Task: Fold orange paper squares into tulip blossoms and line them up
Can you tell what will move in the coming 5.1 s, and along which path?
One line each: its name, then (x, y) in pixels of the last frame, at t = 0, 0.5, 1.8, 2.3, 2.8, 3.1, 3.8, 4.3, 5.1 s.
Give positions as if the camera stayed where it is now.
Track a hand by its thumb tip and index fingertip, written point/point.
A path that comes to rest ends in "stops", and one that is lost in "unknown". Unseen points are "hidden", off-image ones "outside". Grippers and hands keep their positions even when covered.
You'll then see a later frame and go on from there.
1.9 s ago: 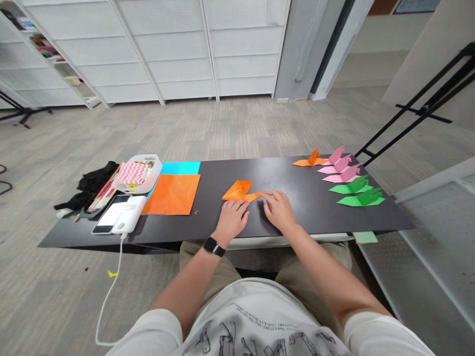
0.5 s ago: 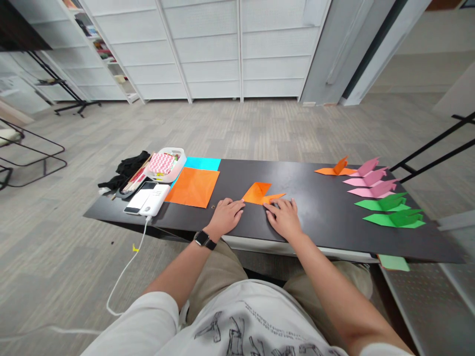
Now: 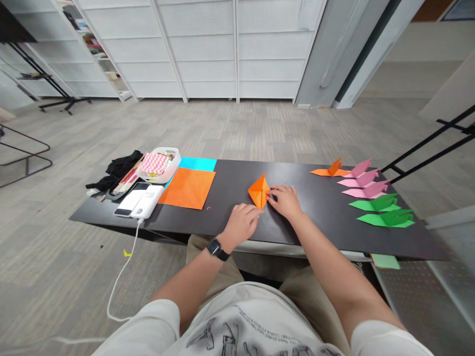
left hand: (257, 216)/(263, 213) (245, 193)/(246, 193) (250, 194)/(250, 193) (251, 195)/(251, 196) (252, 201)/(254, 200) (251, 202)/(255, 201) (258, 208)/(261, 203) stops
right hand: (269, 198)/(267, 195) (266, 191)/(264, 191) (260, 196)/(253, 196) (265, 193)/(261, 191) (264, 191)/(259, 191) (266, 189)/(261, 189) (265, 207)/(260, 201) (279, 202)/(275, 198) (283, 202)/(280, 193)

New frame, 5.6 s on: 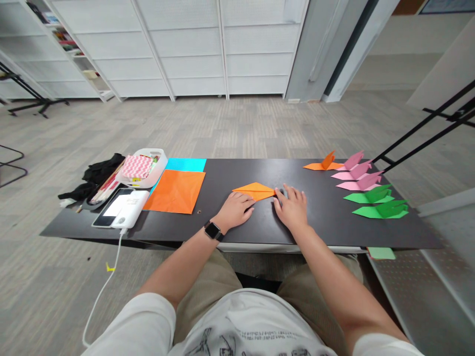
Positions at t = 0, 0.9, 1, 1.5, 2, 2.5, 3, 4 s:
left hand: (253, 209)/(257, 204) (247, 202)/(249, 201) (243, 199)/(243, 200) (230, 191)/(231, 191) (248, 197)/(250, 193) (246, 185)/(247, 186) stops
right hand: (277, 200)/(276, 191) (262, 207)/(256, 200) (262, 207)/(256, 200) (263, 207)/(256, 200) (268, 198)/(259, 190) (256, 184)/(256, 184) (257, 188)/(258, 188) (257, 188)/(259, 190)

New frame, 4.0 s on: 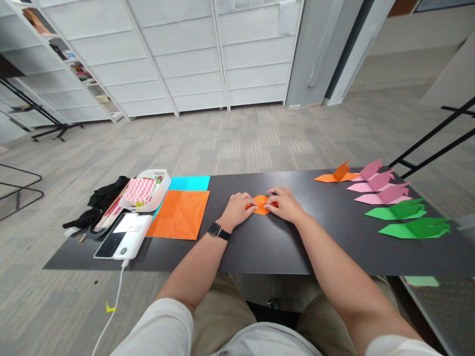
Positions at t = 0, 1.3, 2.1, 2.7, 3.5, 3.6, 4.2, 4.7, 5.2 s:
left hand: (256, 207)/(255, 208) (253, 209)/(263, 212) (259, 207)/(263, 205) (253, 208)/(258, 201) (251, 208)/(259, 200) (251, 208)/(259, 201) (257, 204)/(261, 200) (259, 211)/(262, 205) (257, 206)/(259, 207)
right hand: (266, 206)/(268, 208) (271, 206)/(273, 193) (268, 205)/(268, 194) (273, 205)/(273, 192) (282, 202)/(280, 197) (283, 201)/(281, 197) (269, 202)/(265, 200) (271, 201)/(262, 200) (264, 208)/(262, 203)

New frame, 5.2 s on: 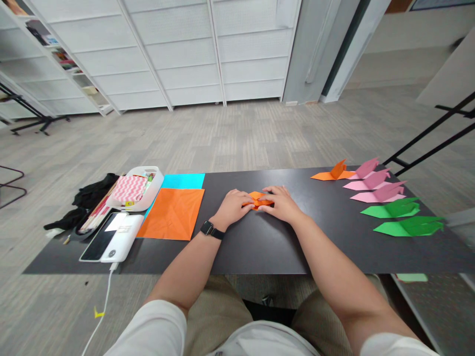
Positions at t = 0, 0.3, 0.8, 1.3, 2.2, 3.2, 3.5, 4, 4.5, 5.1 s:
partly folded orange paper: (257, 200) (256, 202) (256, 202) (257, 202) (260, 202) (261, 200) (260, 200) (260, 199) (257, 201) (262, 185)
left hand: (253, 205)/(255, 206) (253, 207)/(254, 207) (252, 206)/(253, 206) (252, 205)/(256, 207) (249, 207)/(259, 209) (254, 212)/(259, 210) (251, 213)/(257, 212) (251, 211)/(255, 209) (247, 202)/(252, 202) (242, 196)/(244, 182)
right hand: (260, 206)/(258, 202) (262, 205)/(262, 206) (261, 204)/(262, 206) (264, 202)/(264, 204) (268, 202)/(270, 189) (267, 198)/(271, 188) (271, 197)/(272, 188) (274, 194)/(270, 186) (267, 204)/(262, 199) (272, 188)/(272, 189)

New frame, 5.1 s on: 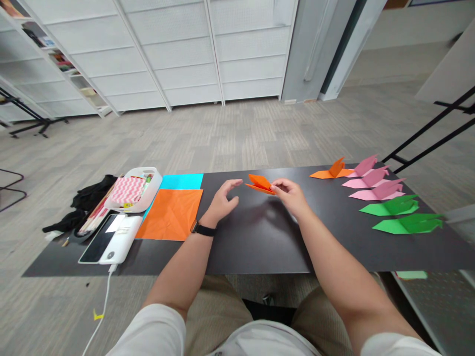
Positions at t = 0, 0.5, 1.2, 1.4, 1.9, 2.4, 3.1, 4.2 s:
partly folded orange paper: (260, 185) (252, 203) (257, 198) (257, 200) (263, 203) (257, 198) stops
left hand: (240, 196)/(242, 182) (253, 202)/(253, 200) (250, 196)/(241, 180) (251, 200)/(243, 182) (258, 210)/(262, 200) (258, 210)/(259, 201) (254, 206)/(256, 207) (254, 208)/(255, 207)
right hand: (270, 187)/(270, 188) (265, 199)/(256, 197) (262, 193)/(263, 200) (261, 196)/(264, 202) (267, 199)/(269, 197) (263, 198)/(260, 193) (262, 206)/(261, 202) (262, 205)/(264, 207)

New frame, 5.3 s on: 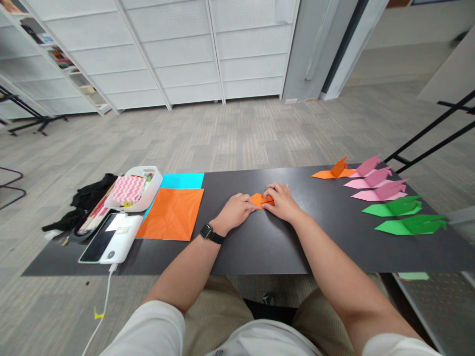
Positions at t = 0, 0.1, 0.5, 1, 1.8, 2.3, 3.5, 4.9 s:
right hand: (264, 204)/(264, 199) (265, 204)/(265, 198) (273, 204)/(271, 197) (267, 201)/(266, 191) (266, 204)/(266, 191) (264, 204)/(265, 189) (265, 201)/(259, 200) (263, 208)/(261, 204)

